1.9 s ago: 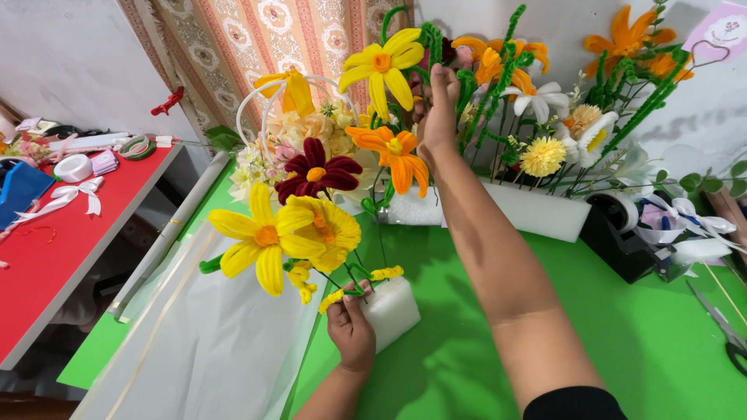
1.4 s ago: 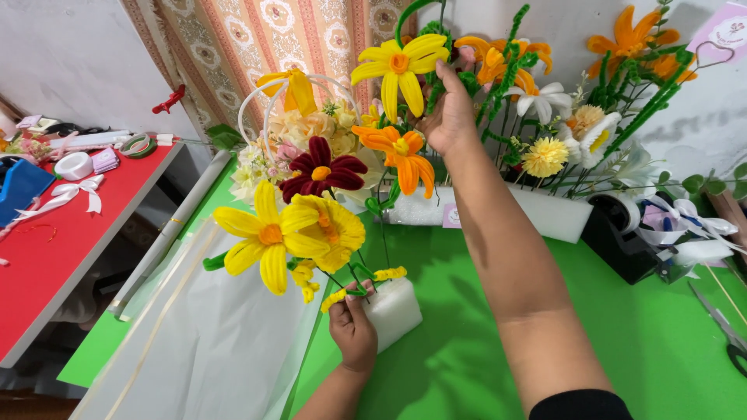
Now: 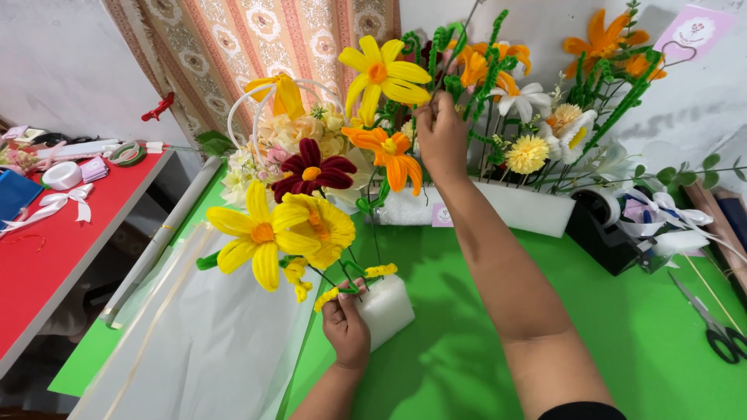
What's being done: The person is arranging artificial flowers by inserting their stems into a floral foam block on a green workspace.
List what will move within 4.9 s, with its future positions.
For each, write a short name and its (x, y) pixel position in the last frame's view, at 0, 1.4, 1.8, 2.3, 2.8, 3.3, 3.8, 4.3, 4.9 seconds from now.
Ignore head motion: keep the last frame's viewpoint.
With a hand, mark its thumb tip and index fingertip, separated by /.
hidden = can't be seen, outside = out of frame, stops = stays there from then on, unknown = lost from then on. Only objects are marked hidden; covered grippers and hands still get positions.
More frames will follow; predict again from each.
small white foam block: (386, 309) (404, 325) (402, 327) (402, 330) (402, 329) (402, 321) (402, 319) (434, 344) (435, 362)
orange pipe-cleaner anthurium: hidden (466, 208) (432, 206) (401, 187) (424, 179) (568, 182) (475, 221) (432, 263) (441, 259)
yellow pipe-cleaner anthurium: (322, 230) (322, 230) (322, 230) (322, 230) (322, 230) (322, 230) (322, 230) (383, 230) (401, 228)
yellow pipe-cleaner lily with buds: (263, 233) (289, 235) (285, 232) (293, 237) (279, 236) (278, 227) (271, 229) (321, 220) (335, 222)
left hand: (343, 295)/(350, 288) (372, 303)/(370, 295) (371, 303)/(369, 296) (378, 307)/(373, 301) (375, 305)/(368, 299) (370, 302)/(366, 296) (368, 302)/(364, 294) (404, 316)/(401, 320) (417, 322)/(408, 322)
right hand: (424, 108)/(426, 112) (413, 283)/(410, 280) (407, 285)/(402, 278) (404, 293)/(403, 267) (405, 287)/(405, 266) (460, 272)/(457, 266) (516, 337)/(508, 327) (497, 326)/(500, 315) (420, 317)/(418, 306)

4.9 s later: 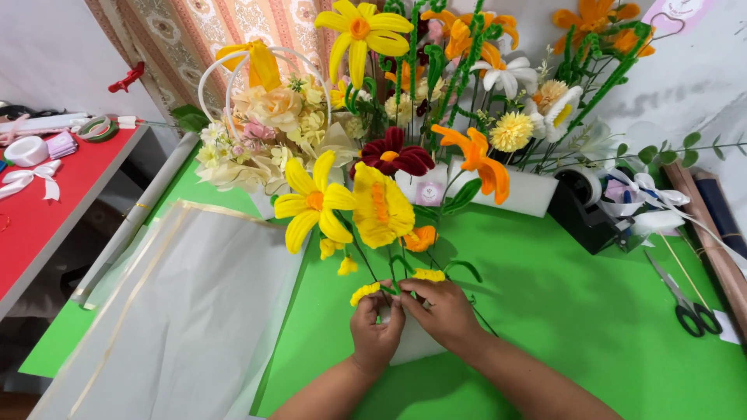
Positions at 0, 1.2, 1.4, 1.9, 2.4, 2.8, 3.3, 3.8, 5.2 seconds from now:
small white foam block: (414, 341) (425, 328) (425, 327) (426, 328) (424, 327) (427, 328) (427, 329) (419, 329) (410, 312)
yellow pipe-cleaner anthurium: (381, 207) (607, 157) (586, 162) (521, 159) (509, 159) (502, 146) (488, 152) (448, 183) (423, 204)
yellow pipe-cleaner lily with buds: (315, 201) (297, 200) (295, 200) (296, 221) (283, 228) (289, 243) (291, 253) (277, 247) (264, 248)
left hand: (397, 302)/(389, 301) (407, 301)/(391, 285) (407, 302)/(393, 292) (410, 307)/(397, 299) (421, 313)/(388, 299) (422, 318)/(391, 305) (424, 321)/(393, 308) (416, 313)/(386, 302) (407, 307)/(380, 300)
right hand: (400, 296)/(399, 286) (473, 258)/(471, 249) (463, 257)/(461, 250) (449, 263)/(448, 257) (445, 267)/(445, 259) (441, 261)/(437, 265) (437, 263)/(433, 272) (422, 279)/(421, 288) (447, 279)/(454, 256)

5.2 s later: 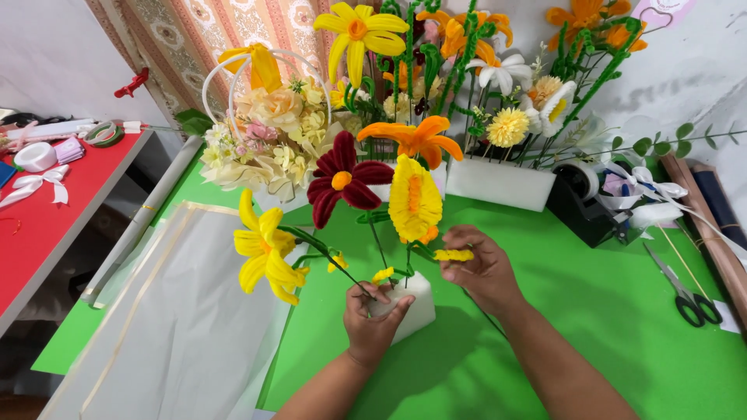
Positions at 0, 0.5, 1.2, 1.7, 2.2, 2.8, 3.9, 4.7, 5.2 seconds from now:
small white foam block: (410, 307) (410, 306) (411, 305) (410, 305) (401, 318) (403, 318) (399, 318) (395, 317) (394, 314)
yellow pipe-cleaner lily with buds: (265, 246) (260, 243) (260, 237) (255, 235) (255, 235) (255, 236) (256, 219) (296, 223) (286, 210)
left hand: (407, 302)/(379, 295) (407, 300)/(378, 294) (405, 299)/(375, 290) (403, 298)/(374, 288) (401, 298)/(373, 288) (402, 299)/(376, 290) (396, 293)/(371, 281) (362, 284)/(368, 287) (357, 285)/(365, 282)
right hand: (444, 273)/(450, 250) (451, 252)/(438, 236) (438, 234)/(412, 230) (441, 240)/(481, 210) (395, 279)/(381, 261) (396, 273)/(395, 268) (385, 278)/(386, 270) stops

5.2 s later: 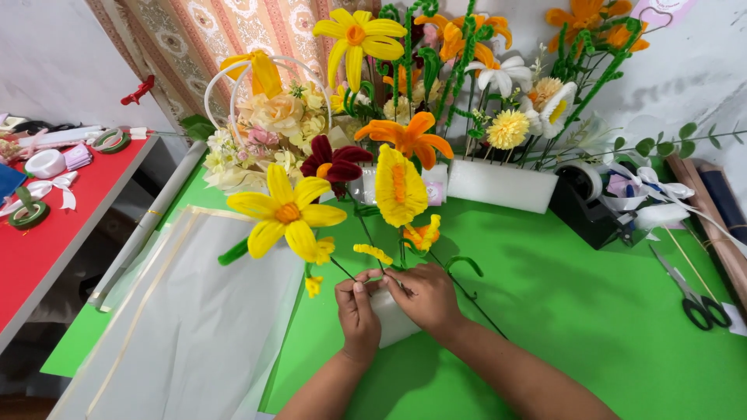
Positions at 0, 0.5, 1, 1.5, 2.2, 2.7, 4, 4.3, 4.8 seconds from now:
small white foam block: (394, 317) (402, 315) (392, 308) (388, 307) (392, 311) (393, 317) (386, 328) (387, 332) (394, 313)
orange pipe-cleaner anthurium: (420, 236) (420, 236) (420, 236) (423, 239) (548, 196) (352, 185) (328, 217) (328, 220) (323, 214)
yellow pipe-cleaner lily with buds: (287, 213) (289, 213) (272, 209) (268, 207) (286, 207) (287, 210) (271, 210) (271, 210) (265, 206)
left hand: (358, 288)/(365, 285) (359, 290)/(364, 288) (347, 286)/(353, 285) (343, 285)/(350, 284) (348, 287)/(356, 286) (347, 289)/(357, 285) (351, 291)/(354, 294) (352, 290)/(354, 293) (364, 287)/(350, 287)
right hand: (387, 277)/(384, 273) (410, 299)/(413, 297) (470, 293)/(487, 293) (495, 287)/(485, 292) (448, 263)/(442, 254) (362, 255)/(353, 243) (365, 289)/(354, 260) (362, 291)/(354, 265) (407, 299)/(424, 293)

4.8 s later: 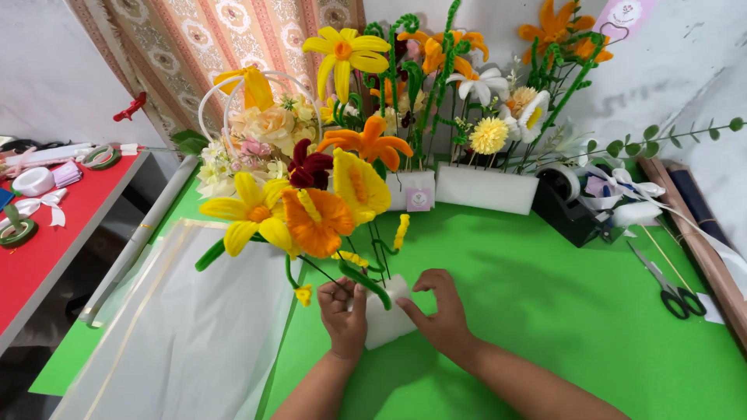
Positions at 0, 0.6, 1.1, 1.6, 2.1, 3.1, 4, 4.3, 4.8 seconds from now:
small white foam block: (389, 315) (414, 307) (416, 300) (414, 302) (413, 305) (407, 301) stops
orange pipe-cleaner anthurium: (316, 220) (351, 207) (363, 215) (368, 219) (362, 213) (346, 208) stops
yellow pipe-cleaner anthurium: (360, 187) (409, 186) (422, 185) (429, 181) (422, 176) (396, 176) stops
yellow pipe-cleaner lily with buds: (259, 215) (301, 188) (303, 202) (306, 208) (297, 208) (283, 212) stops
left hand: (359, 290)/(345, 291) (392, 276)/(397, 270) (391, 276)/(389, 280) (391, 278)/(390, 283) (388, 278)/(386, 286) (381, 276)/(380, 281) (377, 275)/(379, 272) stops
right hand: (401, 299)/(418, 293) (413, 305)/(424, 275) (420, 295)/(420, 266) (423, 296)/(419, 272) (422, 296)/(415, 276) (435, 282)/(415, 273) (513, 159)/(515, 157) (504, 161)/(504, 166) (509, 160)/(513, 163)

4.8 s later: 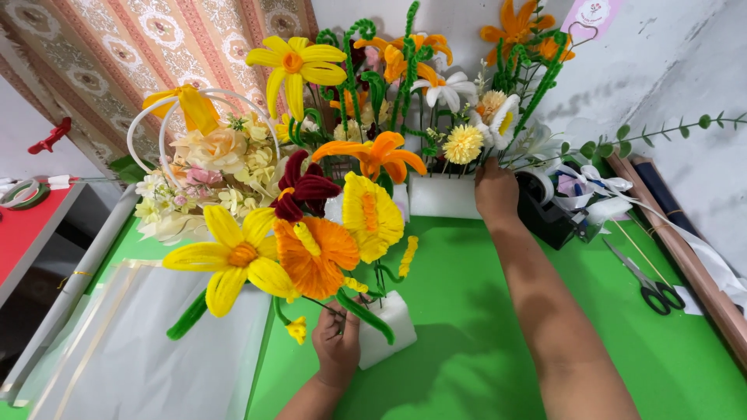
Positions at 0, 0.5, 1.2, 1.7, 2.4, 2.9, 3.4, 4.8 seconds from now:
yellow pipe-cleaner lily with buds: (242, 254) (241, 253) (246, 245) (241, 242) (245, 247) (239, 252) (236, 241) (216, 245)
white pipe-cleaner anthurium: (504, 121) (509, 117) (532, 185) (397, 273) (386, 260) (374, 264) (363, 261) (340, 255)
right hand: (480, 167)/(485, 171) (480, 161)/(492, 151) (460, 241)/(459, 235) (391, 315)/(383, 307) (385, 317)/(375, 295) (389, 317)/(381, 302) (387, 319)/(377, 303) (477, 188)/(477, 184)

